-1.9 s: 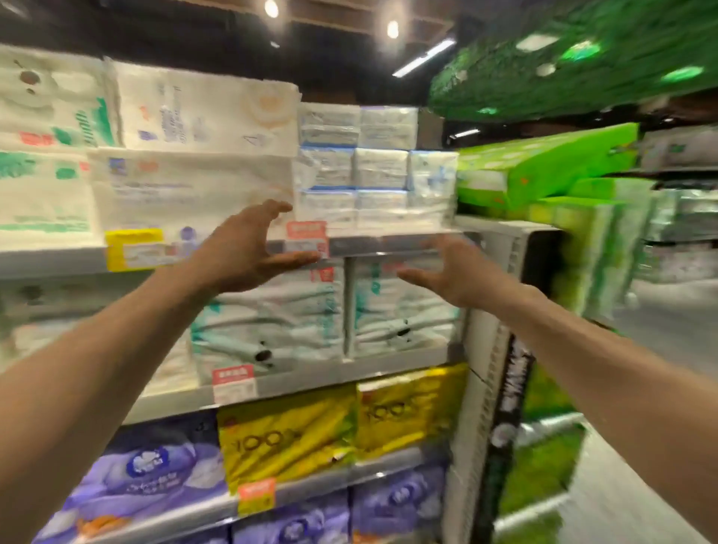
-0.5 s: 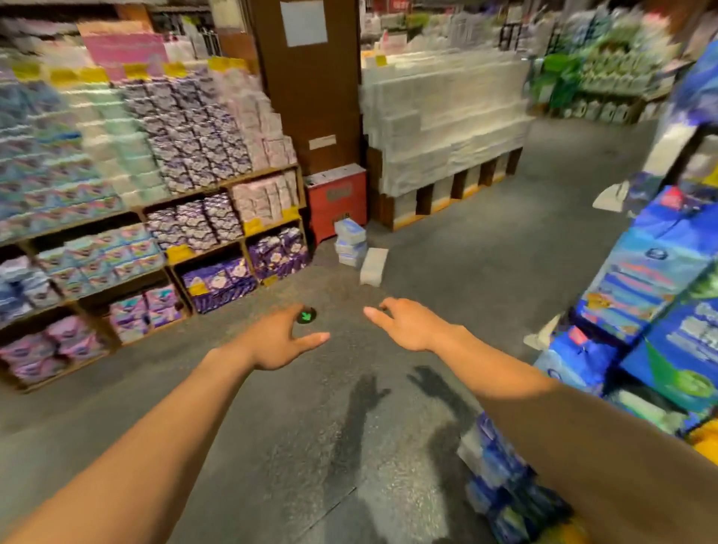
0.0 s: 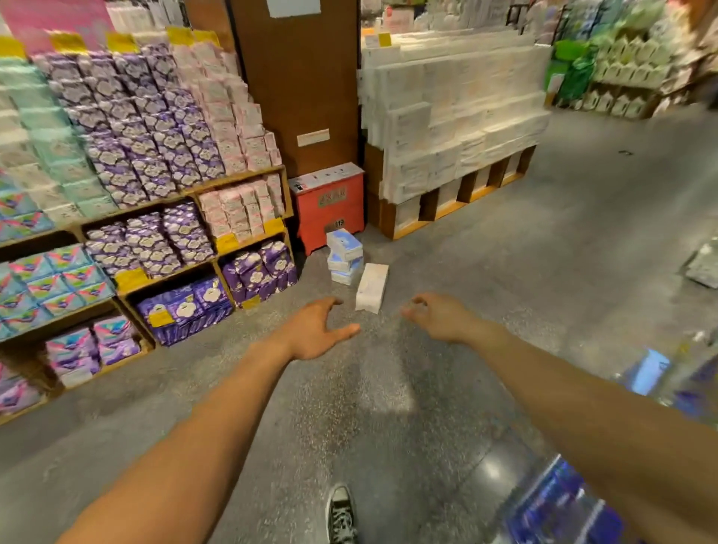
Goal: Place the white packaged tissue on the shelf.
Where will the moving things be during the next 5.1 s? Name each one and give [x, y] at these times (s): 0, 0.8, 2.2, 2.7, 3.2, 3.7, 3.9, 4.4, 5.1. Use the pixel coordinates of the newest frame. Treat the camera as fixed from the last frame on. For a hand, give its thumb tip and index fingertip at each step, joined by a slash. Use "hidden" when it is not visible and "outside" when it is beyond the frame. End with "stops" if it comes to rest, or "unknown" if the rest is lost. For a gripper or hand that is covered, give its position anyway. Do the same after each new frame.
white toilet paper pack: [371, 287] [371, 287] [371, 287] [373, 285] [365, 276] [338, 213] [321, 172] [286, 144] outside
left hand: [359, 328]/[341, 302] [391, 174]/[374, 174] [365, 276]/[353, 285] [364, 287]/[366, 295] [350, 277]/[353, 285] [337, 217]/[334, 226] [326, 176]/[321, 183] [325, 136]/[321, 153] unknown
right hand: [400, 306]/[409, 306] [415, 155]/[420, 171] [369, 258]/[368, 257] [371, 268]/[375, 268] [368, 261]/[367, 261] [334, 189]/[332, 191] [315, 143]/[312, 145] [259, 115]/[250, 119] outside

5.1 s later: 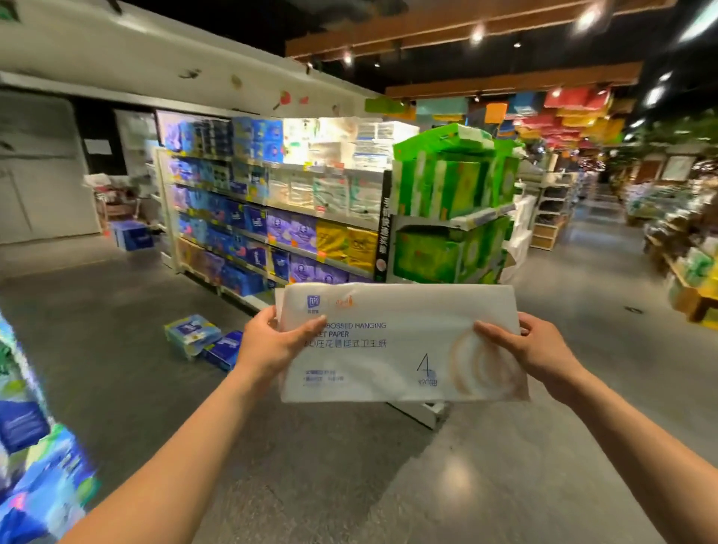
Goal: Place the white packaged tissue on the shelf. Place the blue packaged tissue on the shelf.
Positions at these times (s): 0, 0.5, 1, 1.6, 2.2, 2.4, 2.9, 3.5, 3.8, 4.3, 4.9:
white toilet paper pack: [402, 342] [344, 234] [317, 196] [306, 168] [316, 125] [321, 125] [326, 129] [325, 129] [325, 128] [325, 128] hidden
left hand: [325, 322]/[305, 312] [308, 219]/[296, 220] [291, 188]/[283, 187] [287, 161]/[285, 160] [299, 121]/[300, 122] [306, 121]/[307, 122] [313, 125]/[314, 124] [313, 127]/[311, 125] [310, 136]/[306, 127] [315, 176]/[326, 169] [334, 235]/[360, 234]
right hand: [478, 324]/[481, 319] [380, 224]/[386, 225] [342, 188]/[345, 190] [324, 164]/[328, 166] [329, 120]/[336, 122] [334, 120]/[341, 121] [337, 125]/[345, 126] [336, 131]/[348, 130] [329, 141]/[343, 135] [324, 174]/[339, 171] [335, 244]/[345, 252]

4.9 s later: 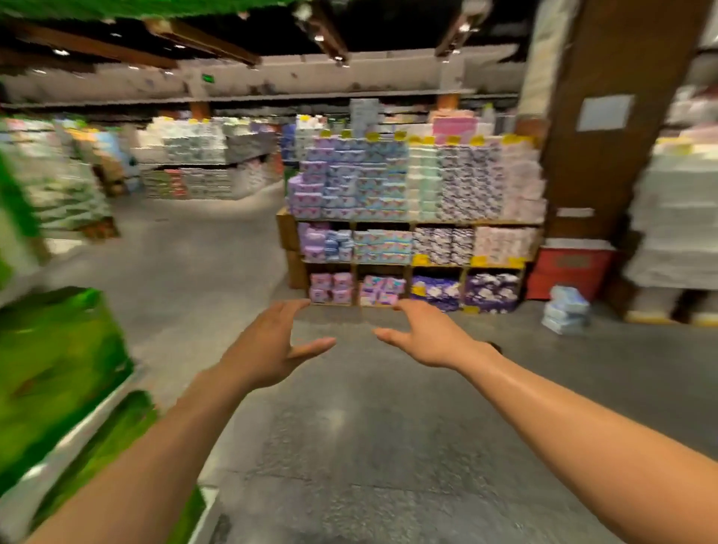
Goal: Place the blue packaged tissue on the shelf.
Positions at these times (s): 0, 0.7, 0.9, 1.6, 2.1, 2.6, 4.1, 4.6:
blue koala tissue pack: [569, 298] [569, 298] [569, 298] [569, 298] [569, 298] [569, 298] [588, 249] [609, 197]
left hand: [336, 341]/[310, 299] [583, 289]/[570, 277] [600, 263]/[584, 257] [624, 219]/[608, 226] [629, 214]/[611, 220] [604, 229]/[589, 233] [584, 243]/[576, 246] [604, 190]/[600, 192]
right hand: [373, 331]/[393, 308] [613, 282]/[631, 286] [624, 257]/[640, 264] [647, 229]/[657, 236] [647, 218]/[650, 224] [615, 229]/[618, 238] [587, 246]/[586, 245] [607, 196]/[604, 192]

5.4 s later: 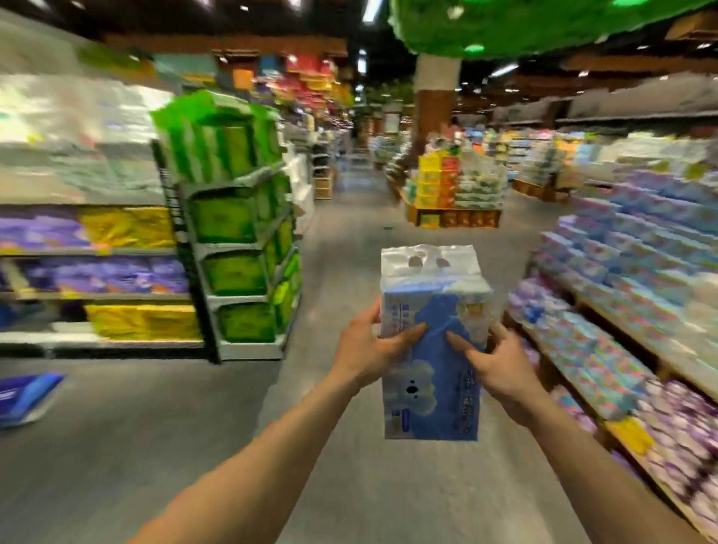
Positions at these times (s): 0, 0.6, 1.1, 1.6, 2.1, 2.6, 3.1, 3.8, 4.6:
blue koala tissue pack: [432, 345] [197, 225] [107, 189] [84, 149] [94, 104] [120, 109] [132, 115] [107, 113] hidden
left hand: [424, 328]/[409, 314] [187, 214]/[177, 213] [96, 179]/[88, 180] [74, 137]/[71, 139] [84, 89]/[84, 91] [121, 97]/[124, 99] [134, 106]/[134, 101] [123, 139]/[126, 134] [191, 242]/[214, 240]
right hand: [448, 337]/[453, 319] [201, 215]/[206, 209] [112, 181]/[112, 176] [89, 143]/[90, 140] [96, 95]/[100, 98] [130, 104]/[125, 98] [141, 106]/[145, 100] [127, 136]/[139, 131] [194, 251]/[209, 261]

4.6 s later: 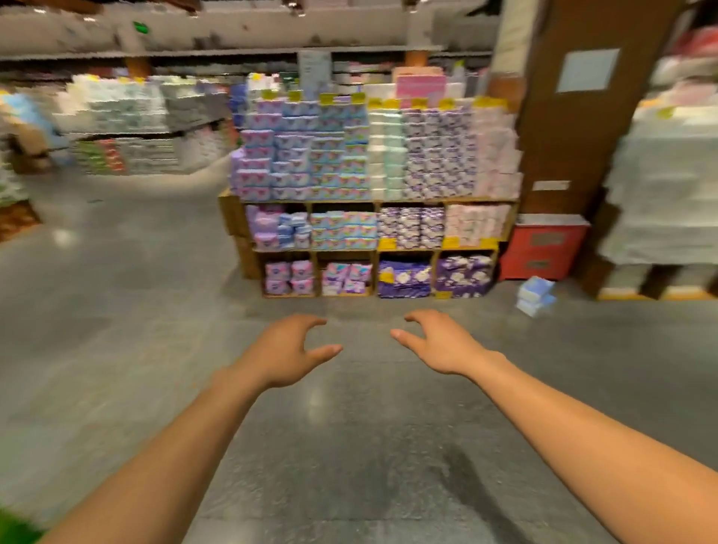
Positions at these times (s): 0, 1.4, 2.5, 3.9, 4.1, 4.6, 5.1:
blue koala tissue pack: [536, 289] [536, 289] [536, 289] [565, 226] [576, 192] [557, 155] [485, 185]
left hand: [342, 348]/[325, 321] [603, 192]/[590, 196] [567, 229]/[557, 236] [564, 218]/[556, 219] [573, 186]/[564, 186] [551, 145]/[537, 144] [486, 167]/[469, 168]
right hand: [392, 331]/[405, 317] [622, 197]/[626, 205] [573, 244]/[576, 250] [570, 217]/[571, 222] [578, 184]/[579, 186] [552, 146]/[550, 146] [482, 168]/[474, 169]

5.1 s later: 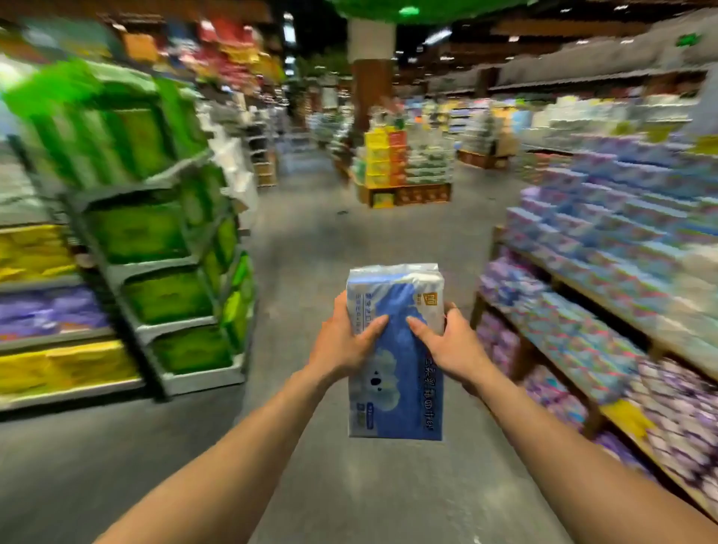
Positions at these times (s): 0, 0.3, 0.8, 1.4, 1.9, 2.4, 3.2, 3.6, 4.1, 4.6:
blue koala tissue pack: [395, 352] [174, 312] outside outside outside outside outside outside hidden hidden
left hand: [384, 317]/[361, 296] [156, 284]/[130, 276] outside outside outside outside outside outside outside [29, 280]/[89, 273]
right hand: [404, 319]/[419, 316] [174, 283]/[191, 270] outside outside outside outside outside outside outside [44, 302]/[67, 320]

